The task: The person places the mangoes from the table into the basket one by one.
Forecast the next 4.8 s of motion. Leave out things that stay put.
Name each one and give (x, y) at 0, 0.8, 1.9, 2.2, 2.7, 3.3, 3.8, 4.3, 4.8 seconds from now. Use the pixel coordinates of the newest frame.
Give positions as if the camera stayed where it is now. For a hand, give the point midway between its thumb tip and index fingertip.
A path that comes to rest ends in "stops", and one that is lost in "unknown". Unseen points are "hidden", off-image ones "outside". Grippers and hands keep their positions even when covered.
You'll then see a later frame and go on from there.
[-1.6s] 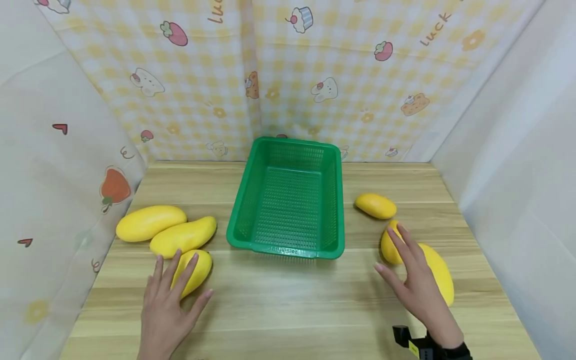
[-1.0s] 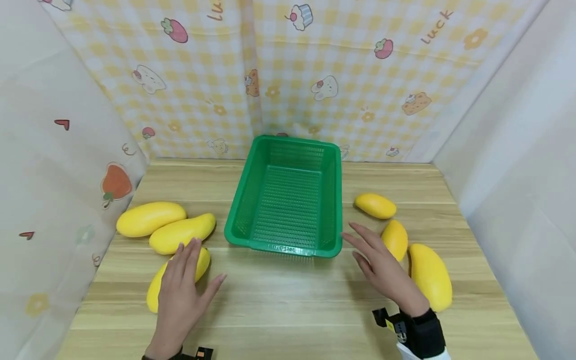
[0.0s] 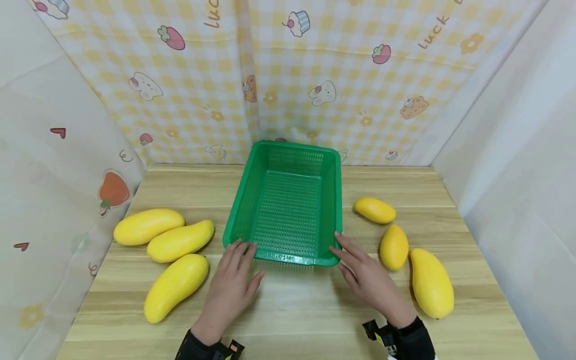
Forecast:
green plastic basket: (286, 206) (289, 212) (295, 230) (294, 229) (294, 229) (292, 229) (291, 231) (294, 231) (300, 232)
left hand: (254, 260) (248, 261) (233, 258) (247, 276) (300, 307) (306, 309) (301, 312) (282, 308) (266, 302)
right hand: (333, 259) (328, 278) (316, 295) (353, 238) (362, 193) (360, 184) (363, 193) (371, 212) (380, 232)

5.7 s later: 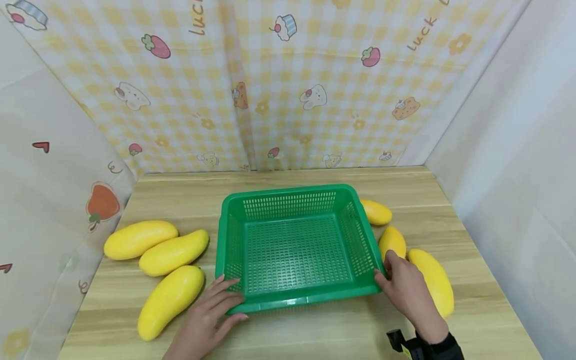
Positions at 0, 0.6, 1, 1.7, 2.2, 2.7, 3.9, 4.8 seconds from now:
green plastic basket: (297, 249) (298, 265) (298, 275) (298, 281) stops
large yellow mango: (170, 300) (170, 300) (170, 300) (170, 300) (170, 300) (172, 298) (177, 301) (173, 281)
left hand: (244, 312) (240, 329) (237, 345) (238, 350) (186, 299) (174, 289) (176, 293) (174, 274)
right hand: (379, 275) (383, 301) (386, 315) (382, 299) (381, 253) (369, 253) stops

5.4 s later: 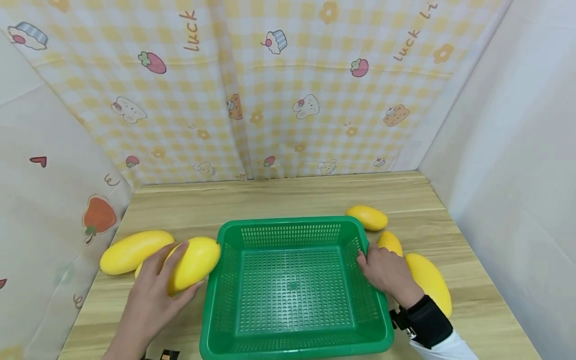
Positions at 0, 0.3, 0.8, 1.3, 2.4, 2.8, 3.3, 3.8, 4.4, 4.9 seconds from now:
large yellow mango: (184, 270) (198, 260) (226, 251) (251, 245) (270, 255) (267, 256) stops
left hand: (189, 266) (203, 257) (233, 248) (255, 245) (277, 254) (275, 257) (273, 261) stops

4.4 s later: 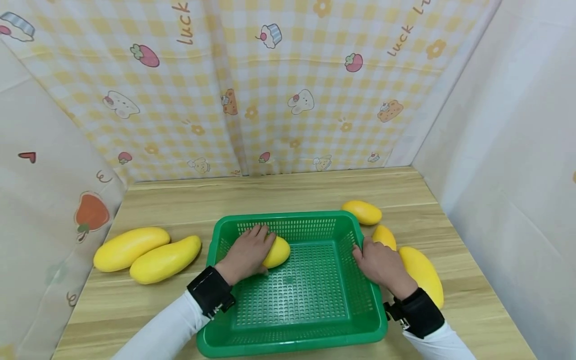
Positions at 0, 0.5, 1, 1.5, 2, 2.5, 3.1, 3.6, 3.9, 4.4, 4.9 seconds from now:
large yellow mango: (166, 261) (166, 261) (166, 261) (166, 261) (166, 261) (166, 261) (166, 259) (166, 259) (167, 260) (166, 256) (166, 240)
left hand: (268, 257) (267, 258) (266, 259) (261, 251) (235, 233) (191, 239) (169, 260) (166, 261) (167, 262) (165, 258) (166, 241)

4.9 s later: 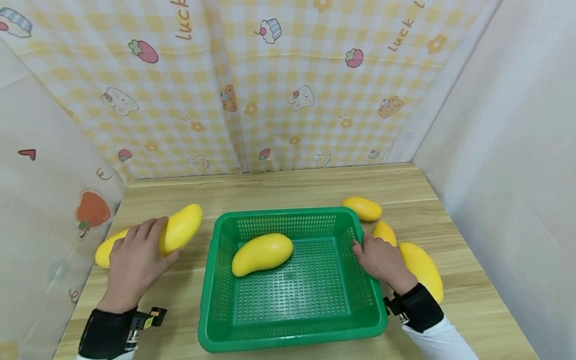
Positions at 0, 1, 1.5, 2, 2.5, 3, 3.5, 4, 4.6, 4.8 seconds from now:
large yellow mango: (167, 237) (220, 231) (247, 244) (269, 259) (272, 268) (276, 269) (273, 276) (268, 280) stops
left hand: (167, 238) (219, 232) (248, 244) (269, 259) (272, 271) (278, 273) (277, 280) (272, 276) (270, 278) (268, 285)

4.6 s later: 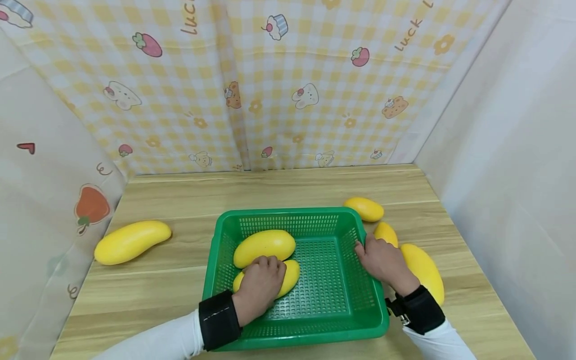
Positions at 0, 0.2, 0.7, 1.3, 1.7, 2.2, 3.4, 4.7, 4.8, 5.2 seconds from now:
left hand: (271, 278) (270, 284) (267, 290) (267, 289) (267, 286) (267, 291) (170, 228) (131, 245) stops

